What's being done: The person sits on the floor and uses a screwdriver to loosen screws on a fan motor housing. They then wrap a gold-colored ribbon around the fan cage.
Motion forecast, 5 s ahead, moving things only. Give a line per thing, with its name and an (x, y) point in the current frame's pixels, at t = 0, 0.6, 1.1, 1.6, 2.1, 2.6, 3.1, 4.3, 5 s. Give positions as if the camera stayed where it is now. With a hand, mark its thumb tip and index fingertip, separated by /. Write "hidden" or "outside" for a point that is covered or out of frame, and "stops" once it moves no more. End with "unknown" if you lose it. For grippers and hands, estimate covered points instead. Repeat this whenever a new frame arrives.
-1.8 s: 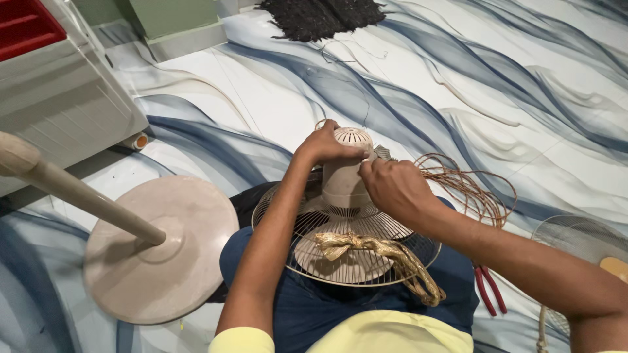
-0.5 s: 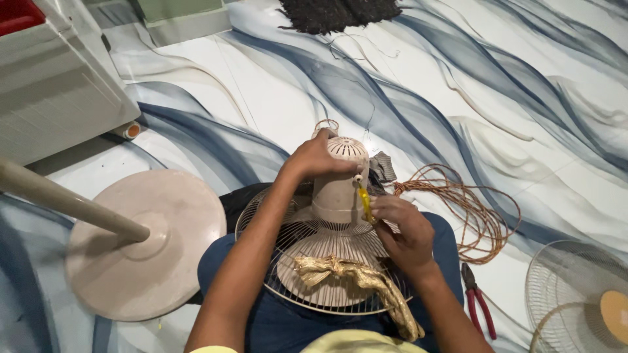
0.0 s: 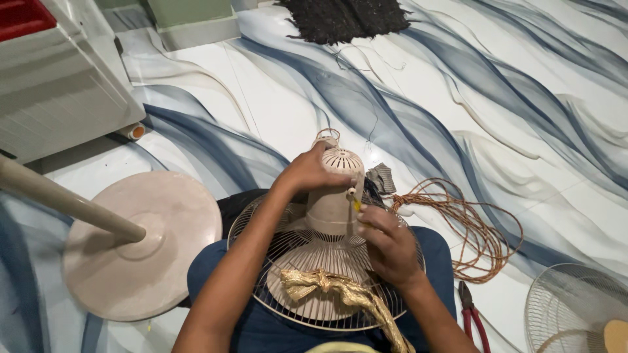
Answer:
yellow-handled screwdriver: (357, 207) hidden hidden (356, 198) (354, 206) (393, 213) (390, 223) (366, 222) (363, 218)
left hand: (350, 185)/(329, 146) (348, 171)/(329, 145) (348, 172)/(331, 146) (353, 178)/(331, 150) (356, 179)/(335, 149) (349, 207)/(351, 195) (354, 201)/(358, 184) (353, 201)/(352, 179) (354, 202)/(352, 181)
right hand: (368, 234)/(361, 229) (351, 199)/(353, 184) (355, 204)/(356, 188) (338, 198)/(346, 202) (338, 211)/(343, 200) (410, 204)/(409, 194) (393, 234)/(412, 231) (369, 243)/(373, 240) (369, 239)/(362, 231)

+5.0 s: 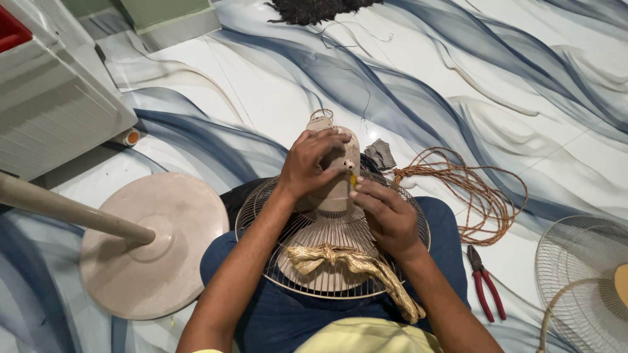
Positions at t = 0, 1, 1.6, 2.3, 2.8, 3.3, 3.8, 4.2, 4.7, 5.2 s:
right hand: (362, 202)/(353, 194) (349, 206)/(348, 192) (361, 203)/(364, 201) (356, 203)/(364, 195) (360, 203)/(365, 194) (362, 197)/(367, 188) (359, 195)/(364, 191) (355, 192)/(351, 185) (345, 202)/(354, 192) (351, 192)/(362, 180)

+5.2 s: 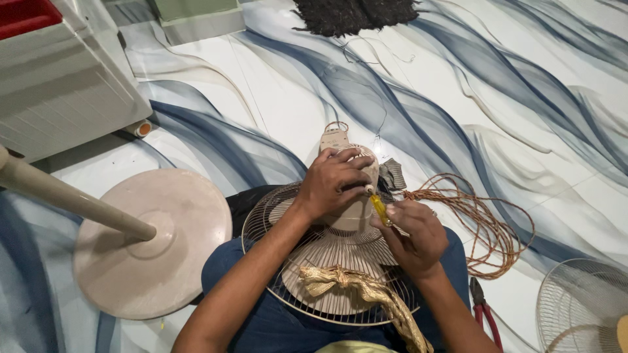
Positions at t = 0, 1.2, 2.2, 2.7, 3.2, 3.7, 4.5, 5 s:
right hand: (374, 222)/(389, 213) (379, 211)/(381, 207) (378, 227)/(376, 210) (378, 222)/(379, 211) (373, 221)/(375, 206) (370, 218)/(381, 200) (390, 220)/(379, 201) (376, 221)/(383, 208)

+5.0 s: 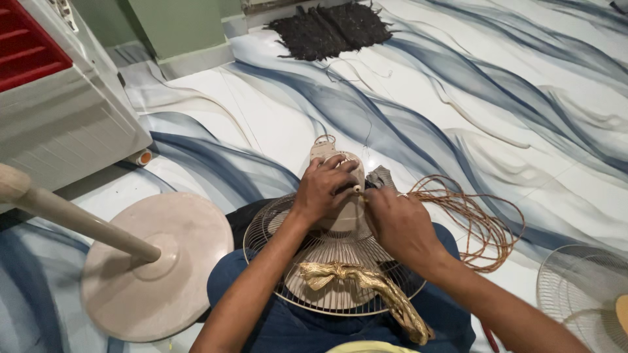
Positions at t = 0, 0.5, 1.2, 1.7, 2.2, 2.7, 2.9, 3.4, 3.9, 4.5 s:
yellow-handled screwdriver: (362, 199) (370, 204) (364, 202) hidden hidden hidden hidden (409, 194) (393, 202) (368, 211)
left hand: (355, 192)/(355, 181) (356, 191)/(355, 180) (358, 192)/(355, 180) (357, 192)/(356, 180) (355, 195)/(357, 162) (352, 199)/(357, 161) (353, 199)/(358, 172) (358, 194)/(356, 183) stops
right hand: (365, 210)/(370, 198) (365, 215)/(374, 206) (361, 216)/(366, 204) (425, 206)/(427, 199) (352, 196)/(364, 186) (355, 195)/(364, 191) (357, 196)/(360, 188) (411, 198)/(417, 184) (399, 214)/(417, 210) (367, 237)/(379, 234)

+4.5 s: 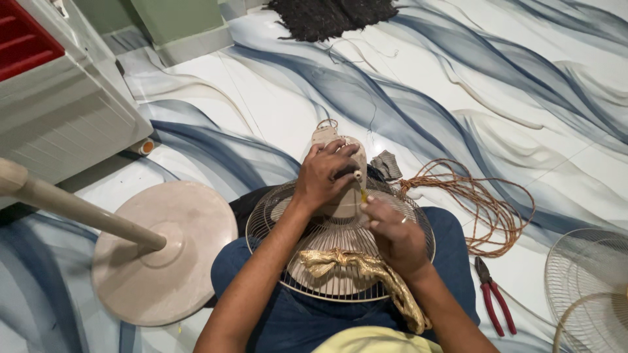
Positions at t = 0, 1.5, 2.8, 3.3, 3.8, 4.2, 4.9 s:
left hand: (355, 179)/(354, 168) (354, 175)/(338, 171) (354, 174)/(338, 170) (356, 176)/(349, 162) (354, 177)/(353, 135) (354, 177)/(351, 140) (356, 177)/(351, 141)
right hand: (364, 223)/(376, 220) (374, 213)/(372, 206) (367, 215)/(376, 204) (372, 214)/(377, 204) (368, 220)/(378, 208) (363, 214)/(377, 204) (366, 214)/(376, 203)

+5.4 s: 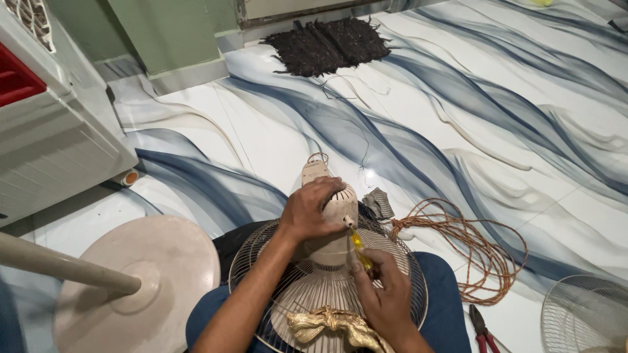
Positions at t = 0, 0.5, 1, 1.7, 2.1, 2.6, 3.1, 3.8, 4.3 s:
yellow-handled screwdriver: (360, 248) (364, 244) (357, 232) (355, 238) (353, 241) (353, 238) (353, 239) (353, 237) (351, 233)
right hand: (357, 266)/(362, 255) (358, 247)/(375, 248) (355, 243)/(376, 248) (370, 248)/(348, 233) (353, 271)/(379, 221) (346, 251)/(359, 234) (345, 247)/(361, 240) (353, 247)/(367, 248) (347, 240)/(362, 239)

